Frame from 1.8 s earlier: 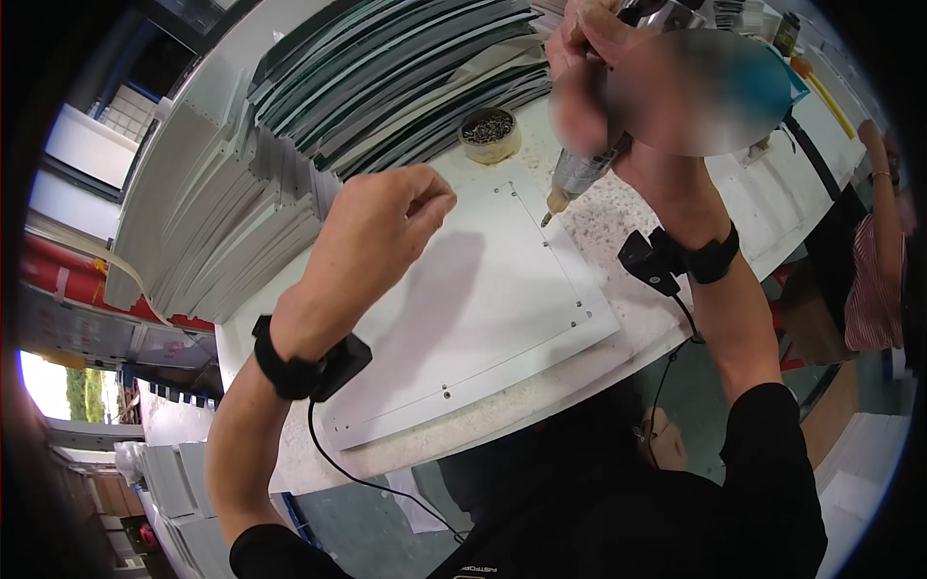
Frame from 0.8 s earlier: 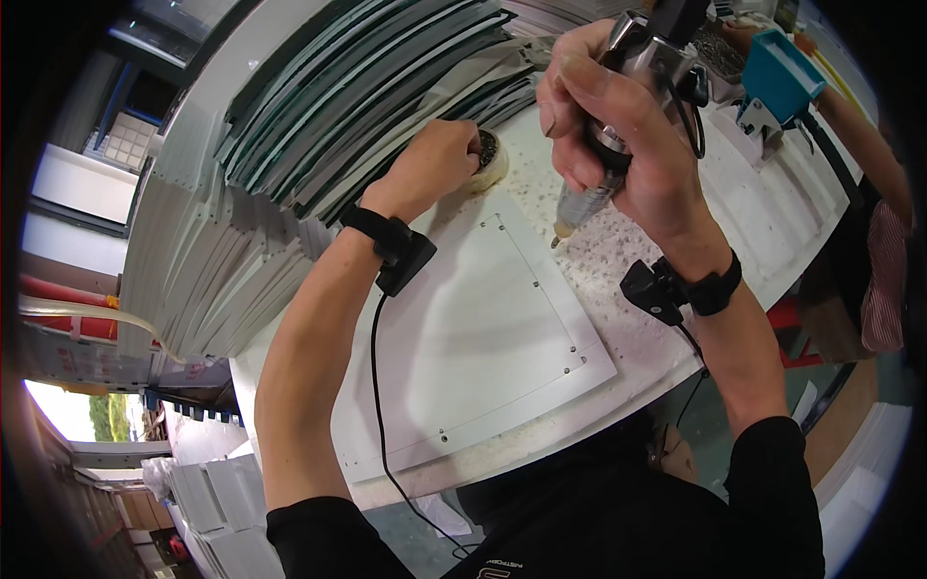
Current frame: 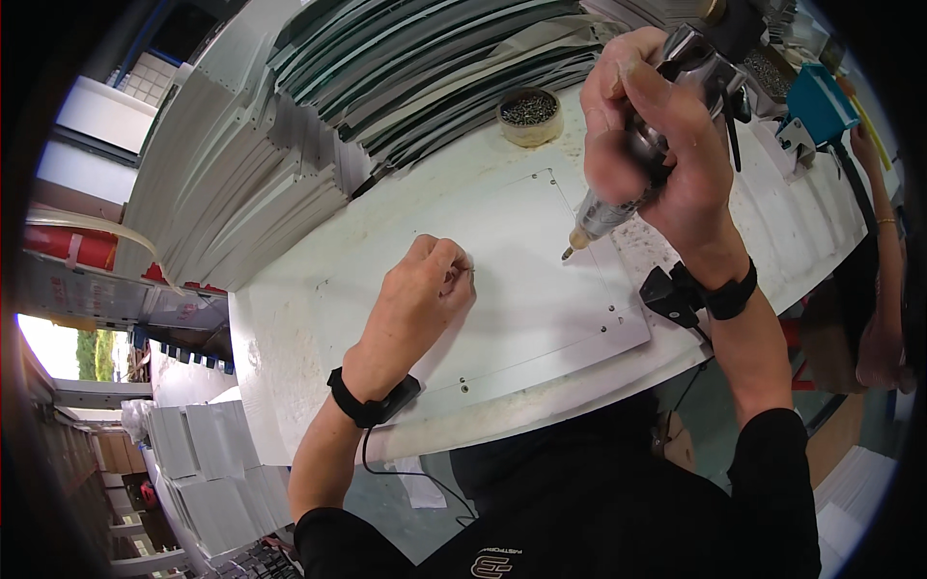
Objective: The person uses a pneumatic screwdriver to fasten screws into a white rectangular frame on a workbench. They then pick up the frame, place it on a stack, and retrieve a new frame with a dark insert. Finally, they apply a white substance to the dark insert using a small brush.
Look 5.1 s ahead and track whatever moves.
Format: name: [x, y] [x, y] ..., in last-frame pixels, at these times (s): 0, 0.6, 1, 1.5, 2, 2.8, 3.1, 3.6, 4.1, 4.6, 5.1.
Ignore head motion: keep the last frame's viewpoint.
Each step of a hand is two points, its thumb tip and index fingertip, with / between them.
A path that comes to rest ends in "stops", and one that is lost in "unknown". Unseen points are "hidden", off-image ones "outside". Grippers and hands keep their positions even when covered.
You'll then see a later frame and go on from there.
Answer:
pneumatic screwdriver: [652, 138] [417, 124] [342, 138] [335, 153] [300, 169] [306, 168] [295, 172] [312, 174] [334, 162] [348, 238] [293, 325]
small metal screw: hidden hidden [451, 276] [447, 279] [444, 251] [460, 229] [404, 234] [416, 234] stops
small metal screw: hidden hidden [453, 280] [453, 280] [453, 280] [453, 280] [453, 280] [453, 280] [450, 282] [408, 338] [369, 392]
left hand: [461, 275]/[460, 265] [415, 289]/[417, 291] [394, 283]/[401, 272] [393, 285]/[389, 267] [397, 266]/[391, 243] [405, 246]/[409, 224] [409, 283]/[406, 241] [409, 286]/[409, 242] [457, 291]/[447, 277] [415, 356]/[410, 350] [371, 393]/[369, 382]
right hand: [647, 56]/[620, 89] outside/[377, 48] [293, 11]/[289, 69] [297, 34]/[283, 87] [245, 83]/[276, 136] [255, 150]/[289, 173] [243, 175]/[271, 183] [270, 202]/[299, 203] [240, 104]/[282, 116] [285, 74]/[282, 156] [218, 209]/[212, 284]

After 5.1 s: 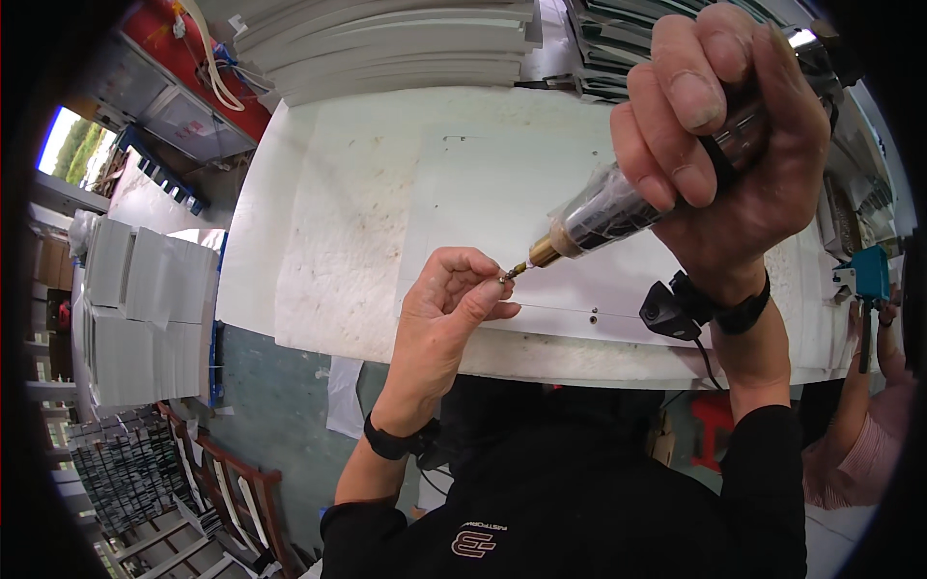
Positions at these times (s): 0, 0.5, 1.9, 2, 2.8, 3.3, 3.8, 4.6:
pneumatic screwdriver: [702, 159] [641, 151] [349, 196] [339, 196] [742, 123] [808, 158] [799, 156] [724, 140]
small metal screw: [503, 278] [483, 280] [438, 276] [391, 300] hidden hidden hidden [432, 284]
left hand: [497, 281]/[493, 266] [474, 285]/[466, 268] [420, 302]/[419, 286] [425, 307]/[427, 291] [547, 267]/[554, 252] [626, 228]/[634, 224] [627, 232]/[624, 224] [540, 270]/[525, 242]
right hand: [770, 48]/[738, 63] [721, 10]/[661, 40] [236, 182]/[277, 205] [240, 199]/[289, 217] unknown

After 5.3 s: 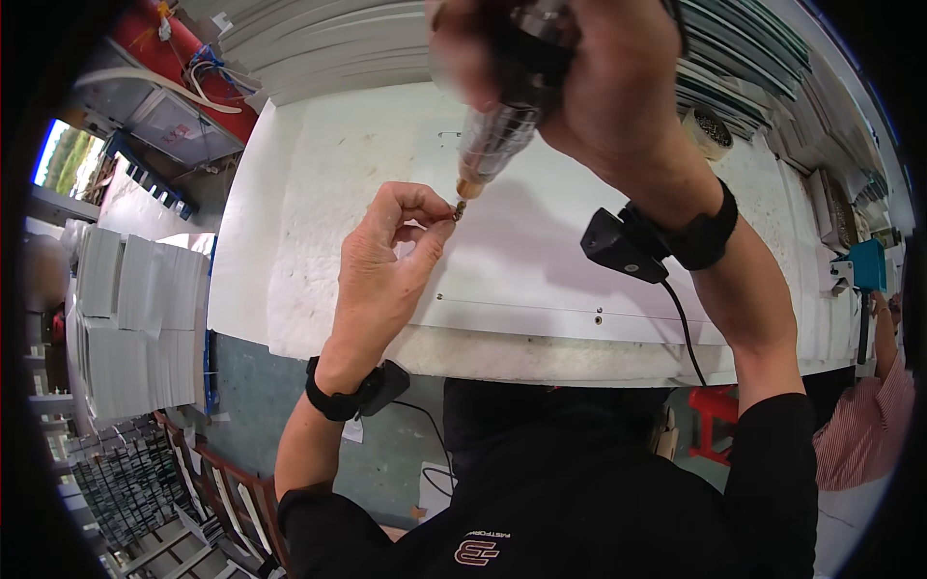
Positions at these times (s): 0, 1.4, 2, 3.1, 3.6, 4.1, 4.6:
pneumatic screwdriver: [524, 72] [407, 96] [774, 123] [770, 147] [711, 116] [686, 102] [530, 46]
small metal screw: [456, 216] [439, 214] [432, 207] stops
small metal screw: hidden hidden hidden hidden [544, 219] [525, 218] [457, 174]
left hand: [449, 226]/[442, 207] [422, 267]/[438, 246] [615, 219]/[624, 209] [583, 226]/[585, 214] [532, 226]/[521, 205] [520, 226]/[508, 207] [452, 181]/[442, 165]
right hand: outside [292, 84]/[344, 116] unknown

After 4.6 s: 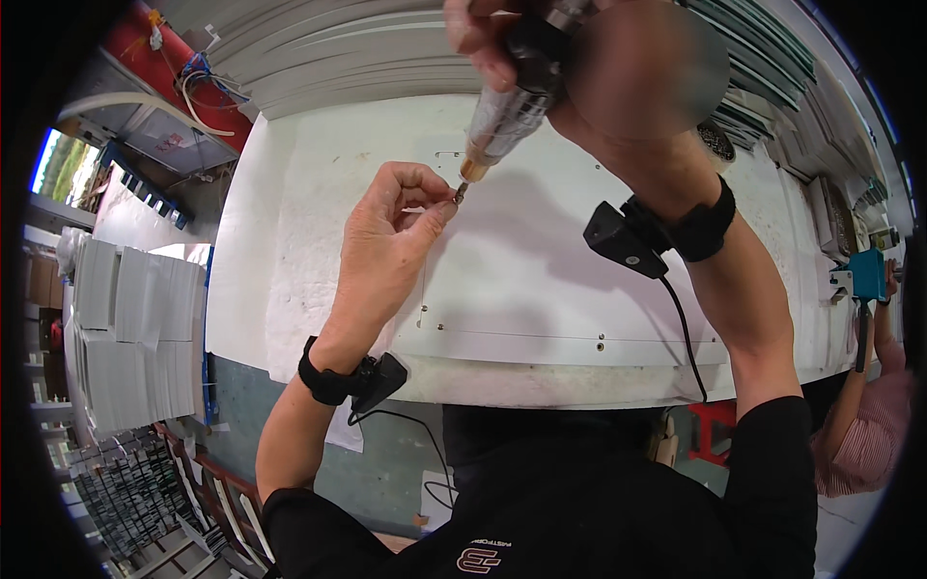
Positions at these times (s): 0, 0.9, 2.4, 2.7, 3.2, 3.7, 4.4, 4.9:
pneumatic screwdriver: [533, 65] [434, 51] [305, 234] [309, 221] stops
small metal screw: [456, 200] [439, 159] hidden hidden [457, 170] hidden hidden hidden
left hand: [451, 206]/[440, 190] [416, 172]/[424, 152] [445, 374]/[446, 360] [464, 344]/[465, 333] [618, 251]/[635, 207] [632, 237]/[636, 228] [703, 166]/[703, 155] [549, 126]/[549, 114]
right hand: outside outside/[378, 27] [286, 276]/[274, 271] [325, 223]/[289, 198] [740, 255]/[736, 234] [770, 315]/[759, 306] [767, 322]/[761, 315] [776, 312]/[763, 309]

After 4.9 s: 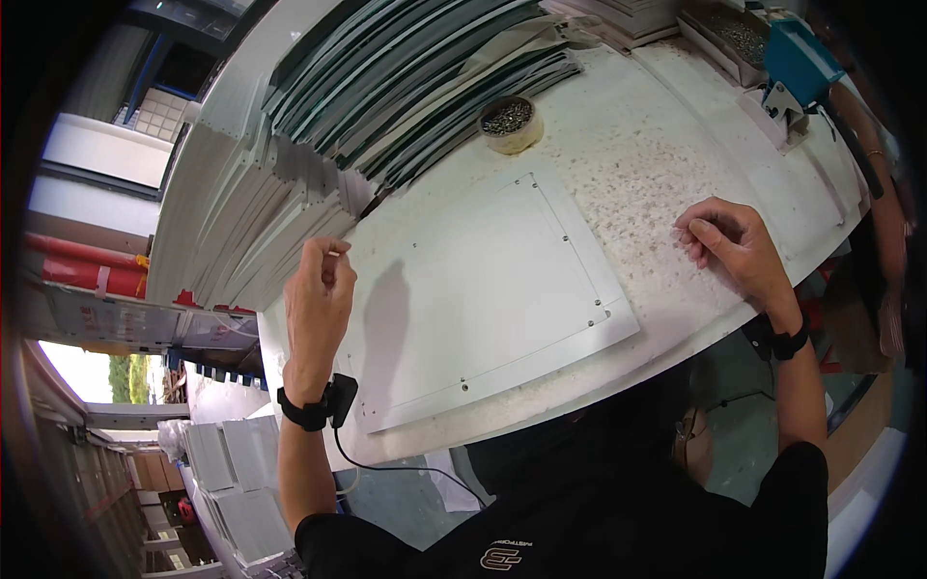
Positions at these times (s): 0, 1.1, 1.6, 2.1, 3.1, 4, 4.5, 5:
white rectangular mirror frame: [456, 304] [554, 361] [592, 382] [731, 509] [803, 541] hidden hidden [839, 536]
small metal screw: [414, 245] [537, 260] [579, 255] [774, 359] hidden hidden hidden hidden
small metal screw: hidden [406, 356] [429, 352] hidden hidden hidden hidden hidden
small metal screw: hidden [405, 308] [433, 307] [684, 436] hidden hidden hidden hidden
left hand: [344, 263]/[340, 253] [411, 380]/[398, 343] [418, 378]/[402, 330] [616, 445]/[614, 368] [815, 435]/[802, 438] [830, 517]/[825, 517] [841, 494]/[836, 495] [839, 488]/[836, 486]
right hand: [694, 223]/[681, 229] [700, 395]/[722, 362] [723, 371]/[722, 365] [762, 513]/[776, 482] [765, 572]/[770, 574] outside/[757, 574] [794, 560]/[788, 547] [795, 545]/[789, 538]

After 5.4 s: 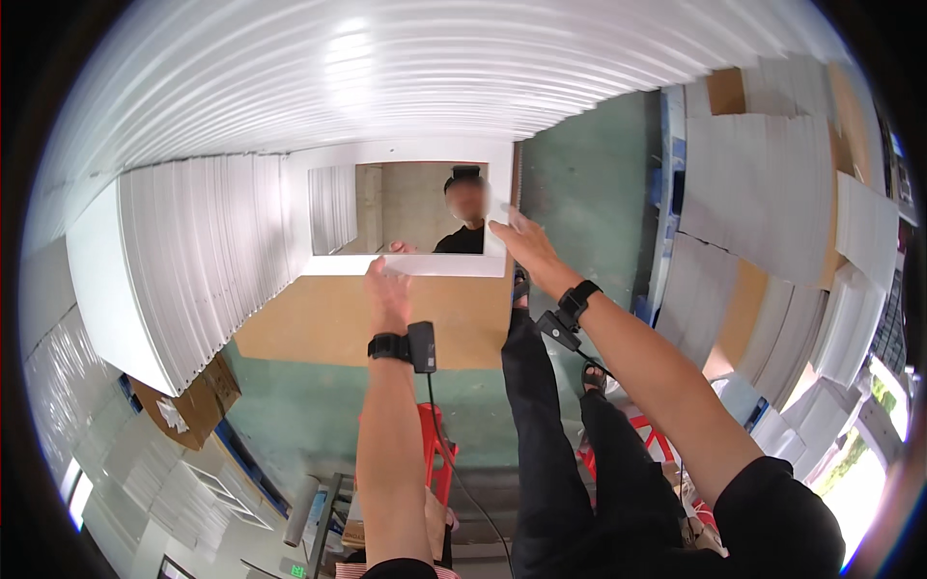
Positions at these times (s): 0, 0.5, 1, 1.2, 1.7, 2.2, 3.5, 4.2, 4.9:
white rectangular mirror frame: [401, 208] [796, 243] [796, 243] [796, 243] [796, 243] [796, 243] [796, 243] [796, 243] hidden
small white sheet: [883, 237] [883, 237] [900, 241] [896, 249] hidden [665, 306] [424, 212] [595, 222] hidden
left hand: [381, 255]/[393, 246] [682, 287]/[669, 272] [888, 228]/[891, 196] [881, 226]/[889, 204] [896, 229]/[884, 186] [620, 334]/[616, 336] [459, 221]/[423, 198] [658, 278]/[650, 238] [863, 290]/[873, 264]
right hand: [491, 224]/[497, 215] [690, 288]/[678, 278] [883, 298]/[870, 289] [877, 286]/[866, 283] [892, 362]/[890, 353] [768, 373]/[764, 356] [684, 383]/[680, 371] [733, 377]/[730, 368] [843, 368]/[842, 362]

